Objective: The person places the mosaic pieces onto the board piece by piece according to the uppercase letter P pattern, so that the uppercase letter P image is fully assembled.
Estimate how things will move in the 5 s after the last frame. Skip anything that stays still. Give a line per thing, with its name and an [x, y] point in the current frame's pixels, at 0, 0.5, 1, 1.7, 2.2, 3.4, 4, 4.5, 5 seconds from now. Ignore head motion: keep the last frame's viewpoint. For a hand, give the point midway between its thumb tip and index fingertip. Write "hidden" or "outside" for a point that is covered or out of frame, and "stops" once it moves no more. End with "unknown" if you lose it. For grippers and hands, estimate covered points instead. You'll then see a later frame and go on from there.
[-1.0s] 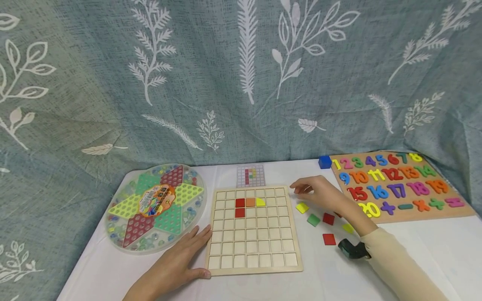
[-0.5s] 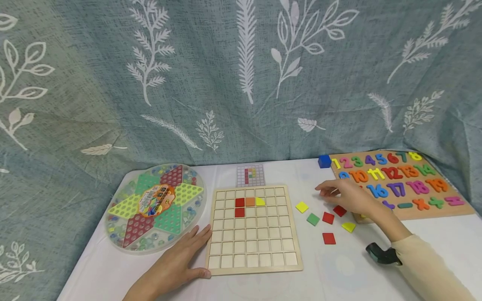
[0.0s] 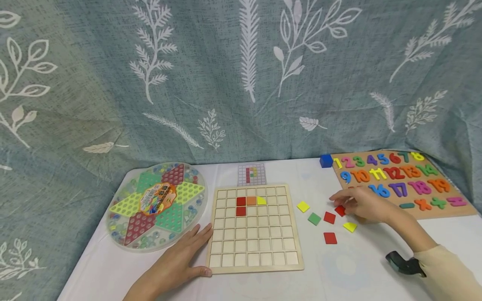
red square tile: [340, 210] [340, 210] [341, 209] [328, 200] [312, 199] [266, 207] [246, 217] [241, 220] [240, 222]
right hand: [324, 204] [322, 207] [324, 202] [311, 193] [296, 192] [251, 201] [231, 210] [227, 213] [226, 214]

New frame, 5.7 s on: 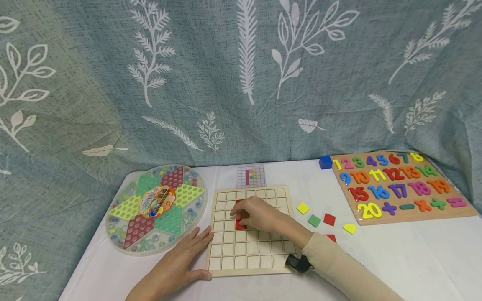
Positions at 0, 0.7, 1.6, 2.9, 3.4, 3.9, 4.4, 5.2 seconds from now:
red square tile: [329, 219] [329, 219] [329, 219] [329, 219] [332, 220] [333, 219] [332, 220] [309, 208]
right hand: [226, 218] [229, 219] [280, 202] [310, 214] [314, 210] [312, 215] [312, 208] [293, 200]

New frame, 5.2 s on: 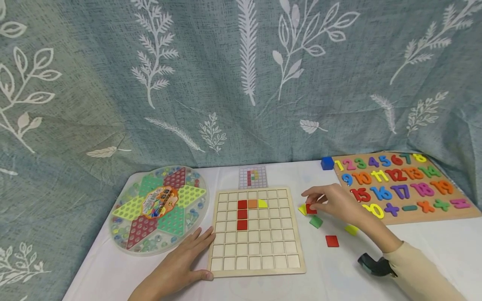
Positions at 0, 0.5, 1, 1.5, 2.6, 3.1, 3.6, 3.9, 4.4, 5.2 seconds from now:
red square tile: [311, 209] [287, 210] [264, 216] [250, 224] [242, 237] stops
right hand: [295, 200] [271, 203] [248, 209] [235, 217] [227, 228] [227, 230] [231, 228] [245, 220] [276, 215] [310, 231]

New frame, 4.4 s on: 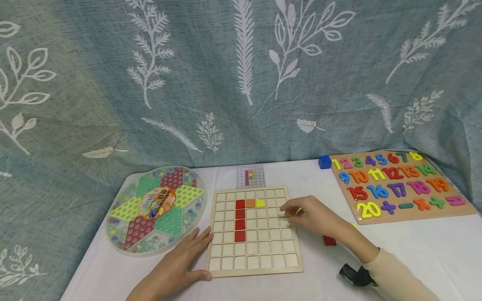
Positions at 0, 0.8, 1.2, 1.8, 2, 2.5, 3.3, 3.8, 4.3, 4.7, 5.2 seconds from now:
red square tile: [329, 240] [329, 240] [329, 239] [328, 238] [327, 238] [323, 238] [295, 234] [276, 234] [263, 233] [254, 236] [242, 243]
right hand: [273, 214] [308, 230] [312, 236] [308, 235] [307, 232] [302, 230] [277, 227] [258, 228] [246, 227] [237, 230] [226, 236]

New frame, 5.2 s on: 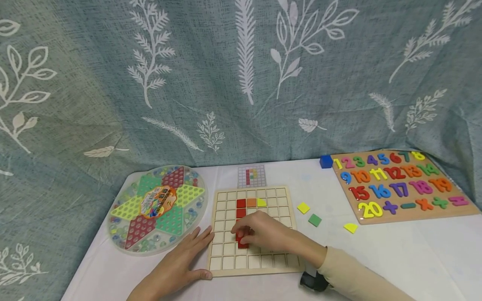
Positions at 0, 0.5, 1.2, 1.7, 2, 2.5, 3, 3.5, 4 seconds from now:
right hand: [227, 236] [224, 236] [224, 240] [225, 240] [225, 240] [231, 236] [261, 227] [290, 217] [300, 218]

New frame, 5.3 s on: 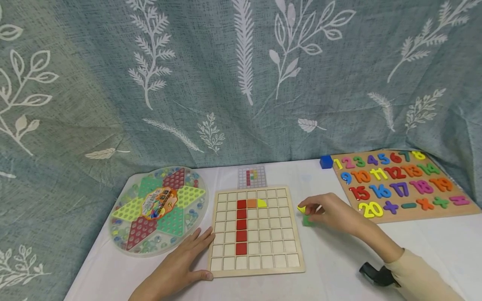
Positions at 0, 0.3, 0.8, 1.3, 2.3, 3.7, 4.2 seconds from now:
green square tile: [308, 221] [295, 218] [279, 217] [265, 220] [252, 224] stops
right hand: [291, 211] [280, 211] [264, 210] [250, 214] [239, 218] [262, 214] [290, 212]

